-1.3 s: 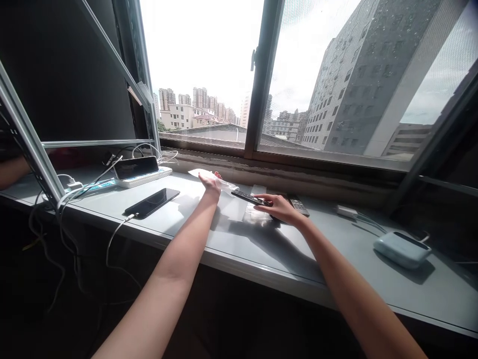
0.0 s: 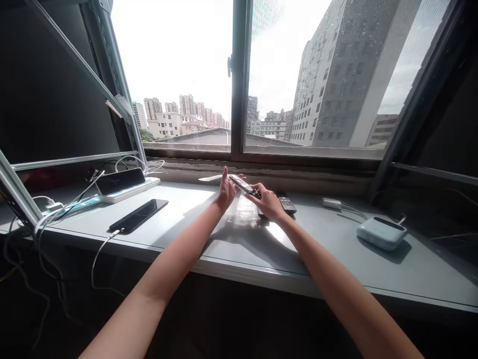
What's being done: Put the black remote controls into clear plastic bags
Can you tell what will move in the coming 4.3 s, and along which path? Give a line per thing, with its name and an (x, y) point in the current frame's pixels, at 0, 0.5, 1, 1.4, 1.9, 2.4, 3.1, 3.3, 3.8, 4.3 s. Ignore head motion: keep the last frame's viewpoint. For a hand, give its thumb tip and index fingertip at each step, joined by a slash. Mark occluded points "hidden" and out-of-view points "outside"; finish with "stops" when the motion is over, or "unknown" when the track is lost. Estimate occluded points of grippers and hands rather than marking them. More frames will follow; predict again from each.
black remote control: (246, 187) (242, 192) (235, 201) (234, 193) (241, 190) (232, 191) (240, 189) (236, 185) (233, 190) (235, 189)
clear plastic bag: (223, 177) (222, 178) (216, 182) (220, 180) (231, 179) (225, 188) (235, 186) (232, 185) (231, 190) (233, 190)
right hand: (246, 194)/(250, 188) (242, 201)/(246, 194) (241, 223)/(232, 189) (239, 213)/(236, 187) (242, 203)/(242, 181) (239, 208)/(236, 197) (255, 203)/(237, 187) (253, 202)/(236, 191) (255, 202)/(240, 187) (256, 198)/(245, 194)

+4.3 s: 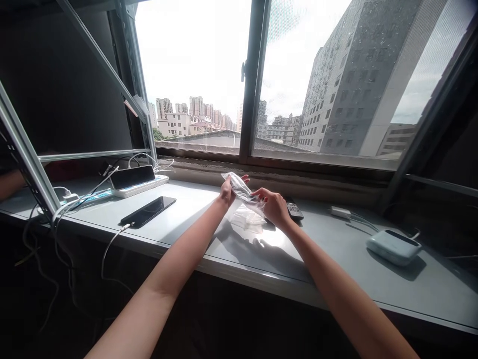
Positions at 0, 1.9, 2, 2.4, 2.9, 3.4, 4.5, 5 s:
black remote control: (242, 191) (218, 198) (217, 199) (217, 201) hidden hidden (213, 199) (213, 199)
clear plastic bag: (243, 192) (205, 198) stops
clear plastic bag: (249, 219) (249, 219) (249, 219) (249, 219) (244, 206) (250, 196) (240, 187) (239, 186)
left hand: (230, 175)/(240, 173) (222, 193)/(220, 191) (220, 195)/(220, 193) (226, 201)/(225, 191) (229, 200)/(225, 191) (246, 189)/(242, 201) (231, 169)/(252, 175) (228, 169)/(237, 173)
right hand: (263, 202)/(252, 197) (245, 222)/(241, 219) (245, 221)/(240, 220) (249, 219)/(245, 217) (254, 211)/(251, 214) (263, 193)/(264, 198) (259, 199)/(254, 190) (265, 200)/(256, 192)

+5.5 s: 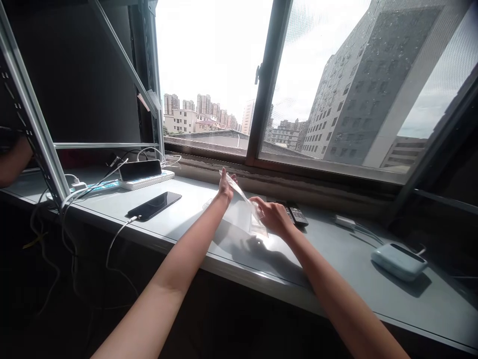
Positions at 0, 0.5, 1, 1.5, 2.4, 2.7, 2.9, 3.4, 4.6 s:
clear plastic bag: (240, 192) (259, 183) (257, 182) (257, 182) (257, 181) (256, 183) (255, 184) (243, 183) (253, 182)
left hand: (223, 167)/(228, 170) (257, 175)/(271, 186) (258, 174)/(264, 184) (256, 174)/(262, 179) (266, 182)/(267, 186) (263, 180)/(263, 186) (260, 176)/(262, 182) (239, 165)/(249, 169) (249, 173)/(259, 173)
right hand: (262, 210)/(251, 201) (269, 202)/(265, 189) (268, 200)/(264, 193) (271, 201)/(267, 198) (269, 202)/(269, 187) (269, 202)/(267, 187) (269, 203)/(265, 188) (265, 210)/(255, 196) (266, 207)/(259, 194)

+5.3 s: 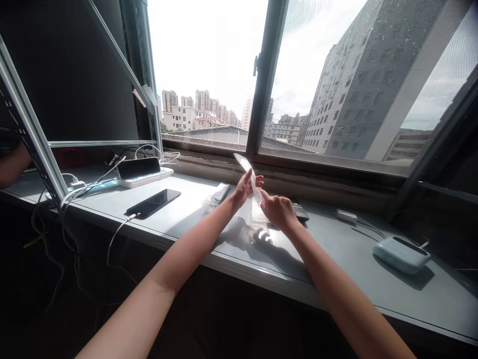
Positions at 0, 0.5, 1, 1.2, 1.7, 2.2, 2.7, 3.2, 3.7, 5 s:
black remote control: (301, 212) (301, 212) (298, 209) (298, 209) (295, 199) (286, 189) (285, 185) (285, 178) stops
clear plastic bag: (250, 177) (239, 172) (243, 171) (242, 171) (240, 172) (241, 168) stops
left hand: (252, 166)/(256, 170) (236, 162)/(243, 162) (242, 163)/(249, 164) (236, 162)/(245, 163) (236, 164)/(246, 164) (238, 163)/(248, 164) (240, 165)/(250, 165) stops
right hand: (266, 201)/(259, 189) (278, 196)/(272, 189) (293, 206)/(295, 206) (295, 208)/(298, 206) (297, 205)/(299, 199) (286, 189)/(283, 190) (290, 185)/(278, 185) (282, 183)/(284, 180) (270, 191)/(284, 181) (277, 193)/(282, 186)

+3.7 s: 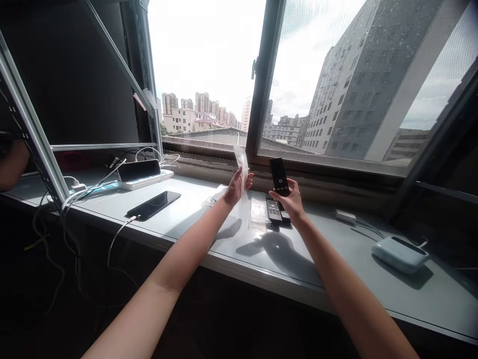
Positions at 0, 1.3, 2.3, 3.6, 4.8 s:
black remote control: (280, 177) (282, 180) (279, 182) (266, 190) (247, 198)
clear plastic bag: (243, 170) (243, 169) (243, 169) (231, 174) (218, 178)
left hand: (241, 167)/(250, 169) (242, 167)/(252, 169) (242, 167)/(250, 168) (225, 167)/(236, 166) (209, 170)/(221, 167)
right hand: (269, 192)/(282, 182) (276, 194)/(281, 187) (285, 199)/(289, 188) (264, 193)/(266, 190) (256, 213)/(250, 201)

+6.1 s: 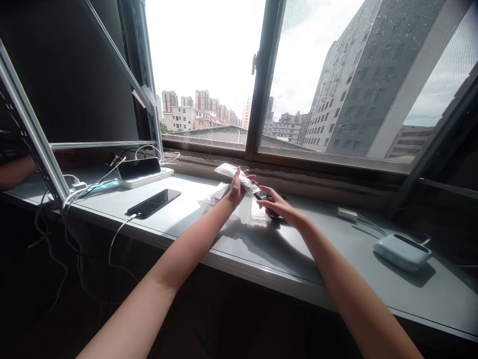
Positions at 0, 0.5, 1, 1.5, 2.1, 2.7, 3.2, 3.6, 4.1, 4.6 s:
black remote control: (251, 187) (252, 186) (251, 198) (250, 192) (255, 185) (249, 189) (253, 190) (251, 187) (248, 187) (252, 192)
clear plastic bag: (237, 177) (237, 176) (235, 181) (235, 178) (248, 178) (246, 186) (252, 189) (251, 189) (251, 191) (254, 194)
left hand: (238, 166)/(248, 169) (241, 164)/(248, 167) (238, 169)/(241, 171) (231, 164)/(235, 167) (248, 167)/(254, 167) (235, 169)/(240, 167) (245, 172)/(252, 171) (240, 171)/(251, 173) (239, 173)/(249, 173) (247, 178)/(253, 180)
right hand: (256, 202)/(258, 187) (255, 201)/(261, 195) (258, 221)/(250, 190) (257, 213)/(252, 186) (261, 200)/(256, 182) (264, 208)/(251, 192) (256, 204)/(262, 177) (256, 201)/(251, 187) (255, 205)/(254, 188) (257, 204)/(255, 191)

